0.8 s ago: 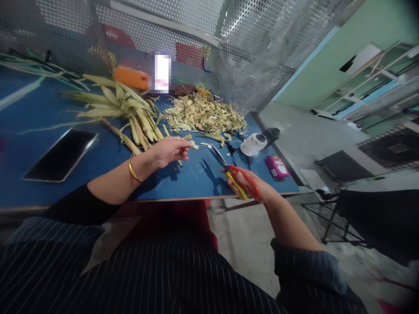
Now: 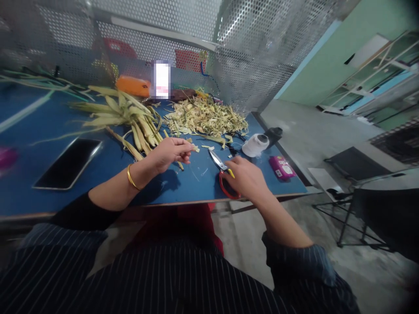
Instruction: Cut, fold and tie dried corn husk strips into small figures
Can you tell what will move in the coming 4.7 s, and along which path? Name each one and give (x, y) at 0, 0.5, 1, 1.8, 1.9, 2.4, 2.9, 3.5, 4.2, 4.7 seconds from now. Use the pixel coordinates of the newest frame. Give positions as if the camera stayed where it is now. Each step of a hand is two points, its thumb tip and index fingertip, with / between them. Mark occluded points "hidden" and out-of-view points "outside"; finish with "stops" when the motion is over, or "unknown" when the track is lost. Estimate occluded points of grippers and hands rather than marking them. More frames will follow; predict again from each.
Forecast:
red and yellow handled scissors: (226, 173) (216, 169) stops
cross-shaped corn husk strip figure: (185, 150) (183, 150) (174, 148) (192, 132) (195, 130) (191, 132) (182, 142) (185, 145) stops
left hand: (196, 147)/(191, 153) (195, 148)/(192, 153) (173, 126)/(174, 124) (162, 144)/(166, 144) (166, 147)/(169, 147) (161, 125)/(163, 126) (184, 140)/(184, 143) (188, 142)/(188, 148) (189, 146)/(188, 146) (187, 143)/(187, 146)
right hand: (220, 173)/(222, 166) (195, 148)/(195, 149) (206, 141)/(207, 145) (204, 130)/(205, 131) (207, 128)/(208, 129) (202, 132)/(204, 134) (195, 136)/(195, 139) (187, 144)/(191, 146) stops

